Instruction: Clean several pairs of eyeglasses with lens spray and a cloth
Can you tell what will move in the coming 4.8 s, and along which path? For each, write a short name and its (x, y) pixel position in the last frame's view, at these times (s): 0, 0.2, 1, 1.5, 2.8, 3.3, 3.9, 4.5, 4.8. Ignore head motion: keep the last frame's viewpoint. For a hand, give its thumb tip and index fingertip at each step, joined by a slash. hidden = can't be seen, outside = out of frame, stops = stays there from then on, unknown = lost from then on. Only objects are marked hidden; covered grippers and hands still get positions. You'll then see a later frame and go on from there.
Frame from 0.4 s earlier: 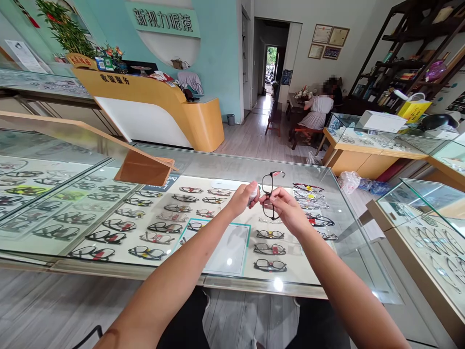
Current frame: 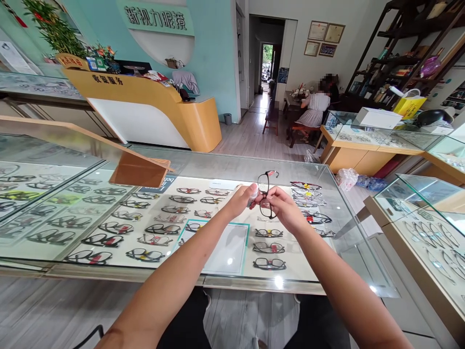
black-framed eyeglasses: (265, 195) (272, 190) (274, 189) (274, 190) (274, 188) (274, 190) (265, 196) stops
small white spray bottle: (254, 196) (255, 198) (218, 173) (213, 176) stops
beige cleaning cloth: (231, 203) (231, 203) (231, 203) (231, 203) (235, 196) (246, 200) (250, 193) (253, 193) (253, 195)
left hand: (257, 183)/(255, 202) (262, 188)/(256, 205) (225, 176)/(222, 172) (220, 179)/(211, 171) (239, 183)/(235, 186) (249, 182)/(242, 189) (250, 182)/(246, 186) (254, 182)/(251, 185) (263, 186)/(250, 187)
right hand: (267, 195)/(270, 199) (273, 190)/(276, 193) (276, 187)/(279, 193) (276, 187)/(279, 192) (277, 187)/(280, 192) (276, 188)/(278, 193) (266, 195)/(269, 200) (265, 196)/(268, 201) (263, 199)/(265, 203)

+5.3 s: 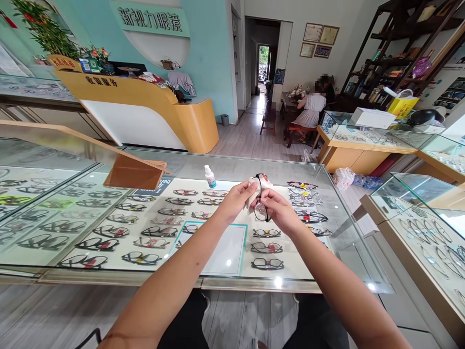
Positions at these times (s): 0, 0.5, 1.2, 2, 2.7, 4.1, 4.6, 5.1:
left hand: (259, 183)/(256, 194) (261, 188)/(255, 192) (258, 190)/(258, 190) (255, 181)/(253, 192) (256, 182)/(253, 192) (260, 189)/(260, 185) (259, 189)/(258, 190) (254, 181)/(253, 192)

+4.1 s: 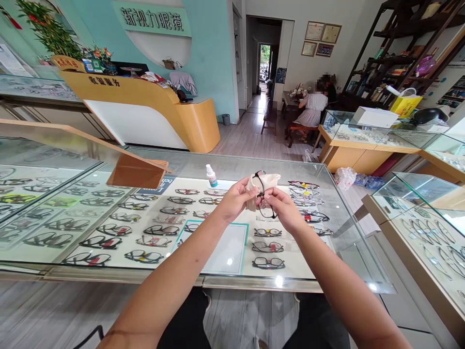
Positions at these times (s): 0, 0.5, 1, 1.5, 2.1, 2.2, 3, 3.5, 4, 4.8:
left hand: (261, 189)/(262, 184) (260, 188)/(260, 189) (255, 181)/(255, 191) (257, 181)/(255, 193) (260, 187)/(256, 192) (256, 183)/(255, 193) (261, 192)/(260, 190) (256, 183)/(256, 193) (255, 181)/(255, 193) (262, 191)/(260, 189)

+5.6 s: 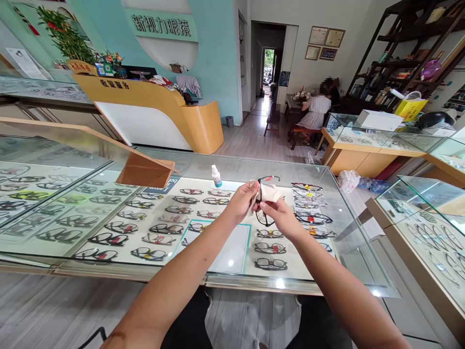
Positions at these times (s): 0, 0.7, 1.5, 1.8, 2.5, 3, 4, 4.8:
black-framed eyeglasses: (263, 201) (269, 196) (269, 197) (272, 195) (264, 202) (284, 186) (277, 189) (279, 188)
beige cleaning cloth: (265, 194) (267, 188) (265, 190) (264, 191) (262, 195) (264, 195) (269, 212) (272, 211)
left hand: (258, 181)/(258, 192) (264, 187)/(263, 190) (261, 183)/(263, 193) (258, 182)/(262, 187) (261, 180)/(261, 191) (260, 180)/(266, 188) (278, 198)/(278, 204) (282, 208)/(280, 204)
right hand: (260, 202)/(258, 204) (268, 195)/(267, 200) (271, 193)/(270, 198) (274, 192)/(276, 197) (262, 200)/(259, 206) (285, 185)/(287, 189) (275, 191)/(277, 194) (279, 189)/(280, 193)

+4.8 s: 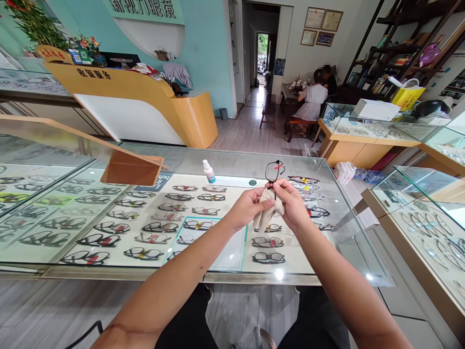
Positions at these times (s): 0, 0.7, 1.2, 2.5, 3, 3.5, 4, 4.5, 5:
left hand: (277, 204)/(275, 200) (270, 190)/(269, 200) (273, 193)/(271, 198) (277, 208)/(276, 200) (271, 195)/(270, 202) (272, 193)/(269, 200) (274, 196)/(276, 191) (274, 201)/(278, 197) (268, 186)/(271, 196)

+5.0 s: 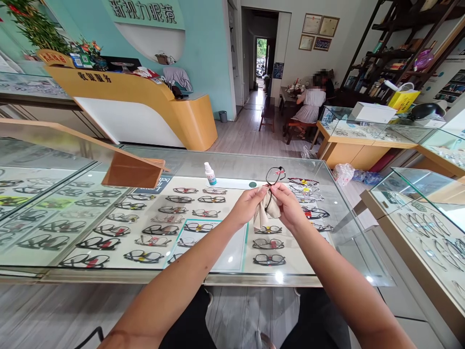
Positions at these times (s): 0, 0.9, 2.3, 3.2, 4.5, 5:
black-framed eyeglasses: (272, 188) (279, 187) (274, 186) (270, 188) (276, 196) (257, 168)
beige cleaning cloth: (265, 208) (244, 200) (272, 208) (265, 205) (253, 192) (253, 192)
left hand: (269, 188)/(272, 198) (250, 178)/(249, 184) (273, 191)/(271, 204) (268, 186)/(271, 192) (271, 199)/(265, 177) (250, 168)/(235, 152)
right hand: (272, 187)/(274, 192) (282, 179)/(281, 187) (272, 186)/(273, 191) (269, 189)/(271, 191) (278, 192)/(277, 198) (272, 182)/(286, 157)

